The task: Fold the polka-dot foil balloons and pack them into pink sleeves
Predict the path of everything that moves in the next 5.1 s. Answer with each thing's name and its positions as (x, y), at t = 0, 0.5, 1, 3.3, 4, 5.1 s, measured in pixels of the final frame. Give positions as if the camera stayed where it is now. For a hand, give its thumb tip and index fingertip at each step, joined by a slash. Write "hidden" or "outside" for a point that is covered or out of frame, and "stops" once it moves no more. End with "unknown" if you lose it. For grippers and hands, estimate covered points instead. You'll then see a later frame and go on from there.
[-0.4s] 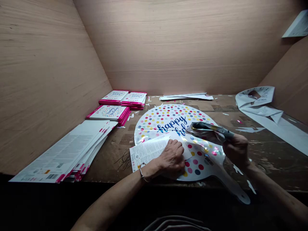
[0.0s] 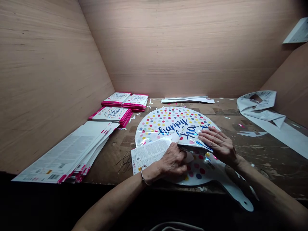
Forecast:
pink and white card sleeve: (155, 154) (155, 154) (156, 155) (156, 165) (169, 161) (167, 160)
left hand: (187, 167)/(183, 162) (188, 165)/(183, 163) (189, 163)/(187, 164) (153, 165)/(152, 148) (187, 170)/(182, 149) (185, 170)/(181, 150)
right hand: (208, 143)/(200, 139) (207, 155)/(196, 151) (205, 151)/(195, 148) unknown

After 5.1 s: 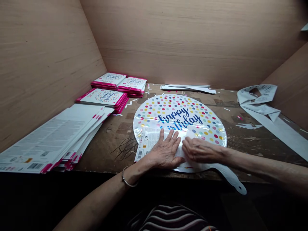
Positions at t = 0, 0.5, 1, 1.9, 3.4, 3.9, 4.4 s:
pink and white card sleeve: (166, 149) (169, 155) (166, 151) (157, 153) (171, 186) (159, 173) (168, 180)
left hand: (184, 159)/(181, 140) (173, 164)/(180, 153) (168, 189)/(167, 175) (163, 184)/(171, 177) (183, 137)/(178, 138) (170, 127)/(162, 127) (173, 136)/(168, 138)
right hand: (190, 142)/(191, 146) (194, 176)/(186, 159) (188, 174)/(183, 172) (185, 171)/(178, 164) (188, 148)/(183, 145) (193, 140)/(184, 138) (189, 143)/(179, 140)

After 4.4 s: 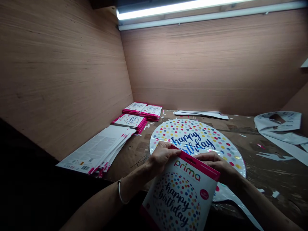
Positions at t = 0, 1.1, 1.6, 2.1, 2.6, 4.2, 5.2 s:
pink and white card sleeve: (180, 194) (178, 201) (142, 141) (129, 118) stops
left hand: (184, 153)/(181, 155) (185, 164)/(181, 165) unknown
right hand: (199, 162)/(191, 160) (188, 170)/(186, 172) unknown

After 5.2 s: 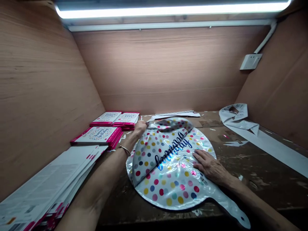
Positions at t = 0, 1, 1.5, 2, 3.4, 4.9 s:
polka-dot foil balloon: (168, 153) (161, 141) (149, 86) (180, 133) (192, 184) (167, 166)
left hand: (150, 123)/(148, 124) (139, 172)/(143, 170) (111, 69)/(105, 71) (128, 155)/(131, 152) (192, 206)/(197, 189) (151, 174)/(154, 179)
right hand: (195, 165)/(192, 154) (185, 132)/(183, 135) (183, 70)/(189, 79) (239, 162)/(228, 155) (182, 159)/(185, 154) (195, 165)/(194, 169)

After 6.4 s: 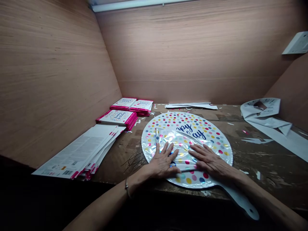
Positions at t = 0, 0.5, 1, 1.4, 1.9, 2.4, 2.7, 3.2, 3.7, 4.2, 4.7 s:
polka-dot foil balloon: (180, 154) (184, 172) (179, 153) (181, 148) (192, 169) (190, 162) (188, 153) (181, 150) (181, 151) (180, 153) (180, 155)
left hand: (181, 173)/(178, 151) (166, 194)/(175, 178) (157, 140)/(160, 147) (159, 145)/(162, 150) (166, 184)/(176, 173) (169, 178)/(175, 168) (166, 151)/(167, 155) (165, 137)/(161, 140) (167, 136)/(162, 135) (167, 167)/(172, 157) (167, 172)/(164, 171)
right hand: (196, 165)/(188, 153) (221, 196)/(201, 179) (199, 148)/(203, 154) (206, 144)/(203, 140) (232, 176)/(216, 164) (225, 172)/(212, 160) (210, 156)/(206, 157) (194, 144)/(194, 135) (180, 162)/(179, 147) (181, 169)/(178, 151) (182, 165)/(180, 150)

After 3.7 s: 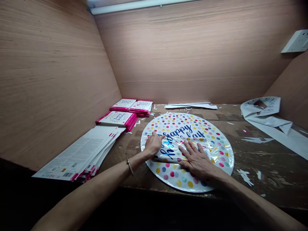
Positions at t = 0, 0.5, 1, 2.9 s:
left hand: (167, 136)/(161, 136) (167, 168)/(172, 158) (167, 172)/(164, 172) unknown
right hand: (180, 162)/(179, 147) (181, 170)/(178, 152) (182, 165)/(180, 150) (180, 152)/(174, 145)

